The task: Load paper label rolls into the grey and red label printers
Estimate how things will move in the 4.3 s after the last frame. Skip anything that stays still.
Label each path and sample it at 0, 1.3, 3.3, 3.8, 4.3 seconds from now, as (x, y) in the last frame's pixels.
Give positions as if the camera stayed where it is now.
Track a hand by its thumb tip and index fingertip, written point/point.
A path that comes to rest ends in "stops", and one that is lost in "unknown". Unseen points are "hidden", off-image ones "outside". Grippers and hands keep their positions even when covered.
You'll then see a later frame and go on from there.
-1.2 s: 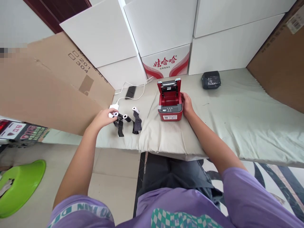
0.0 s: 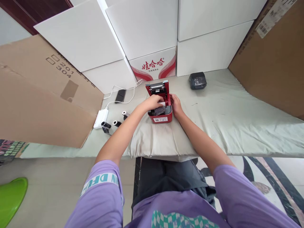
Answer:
red label printer: (161, 110) (162, 109) (226, 102) stops
small grey label printer: (198, 81) (198, 81) (198, 80) (159, 94) (153, 115)
right hand: (172, 92)/(168, 95) (171, 93)/(167, 96) (200, 59)/(199, 68) (159, 87)/(160, 92) (155, 112)/(156, 111)

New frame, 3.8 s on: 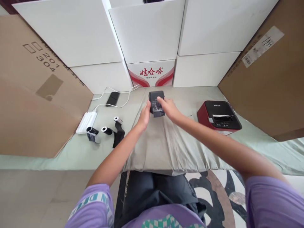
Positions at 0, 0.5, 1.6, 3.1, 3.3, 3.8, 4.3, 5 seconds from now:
small grey label printer: (157, 103) (150, 123) (154, 123) stops
left hand: (150, 100)/(156, 100) (143, 121)/(146, 118) (143, 121)/(145, 118) (141, 126)/(149, 120) (141, 126)/(149, 120) (141, 123)/(148, 119) (140, 123)/(146, 118) (141, 122)/(146, 117)
right hand: (157, 97)/(158, 101) (151, 121)/(152, 119) (159, 113)/(159, 110) (158, 112)/(158, 109) (158, 113)/(158, 109) (161, 113)/(160, 112) (163, 113)/(160, 114) (163, 114)/(158, 116)

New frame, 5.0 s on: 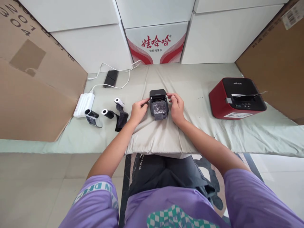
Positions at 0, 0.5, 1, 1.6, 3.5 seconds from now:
black label roll with printed paper tail: (159, 99) (159, 99) (159, 99) (158, 97) (85, 97)
right hand: (172, 94)/(166, 97) (168, 93)/(162, 95) (167, 95)/(162, 95) (164, 95)/(160, 97) (93, 100)/(78, 95)

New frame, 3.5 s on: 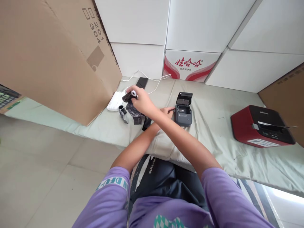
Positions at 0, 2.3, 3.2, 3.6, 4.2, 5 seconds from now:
black label roll with printed paper tail: (130, 96) (131, 112) stops

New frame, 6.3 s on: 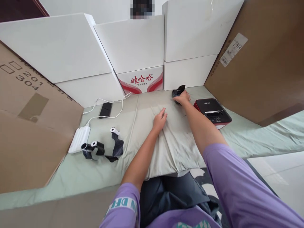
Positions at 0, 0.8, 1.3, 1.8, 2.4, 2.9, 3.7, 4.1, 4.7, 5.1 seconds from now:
red label printer: (213, 113) (210, 116) (157, 119) (149, 123) stops
white label roll with dark grey paper tail: hidden hidden hidden hidden (148, 121) (148, 119) (96, 136) (102, 133) stops
left hand: (166, 114)/(166, 108) (214, 126)/(193, 107) (163, 131)/(144, 114) (139, 127)/(137, 115) (139, 125)/(138, 115) (143, 122)/(148, 121) (102, 138)/(99, 133) (108, 135)/(104, 131) (109, 137)/(109, 132) (106, 138)/(107, 132)
right hand: (175, 100)/(183, 93) (230, 117)/(217, 111) (168, 123)/(167, 112) (160, 118)/(158, 112) (161, 114)/(158, 111) stops

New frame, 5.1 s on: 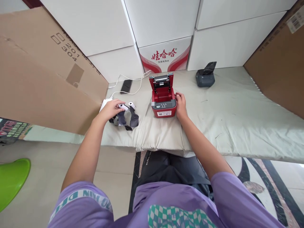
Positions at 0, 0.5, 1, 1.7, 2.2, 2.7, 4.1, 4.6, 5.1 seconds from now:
white label roll with dark grey paper tail: (123, 106) (125, 109) (129, 105) (153, 90) (163, 97) (164, 101) stops
left hand: (125, 110)/(126, 105) (129, 111)/(130, 107) (132, 108)/(133, 101) (151, 94)/(149, 90) (157, 100)/(162, 98) (159, 101)/(162, 101) (170, 94)/(168, 100) (171, 92)/(167, 99) (168, 90)/(168, 86)

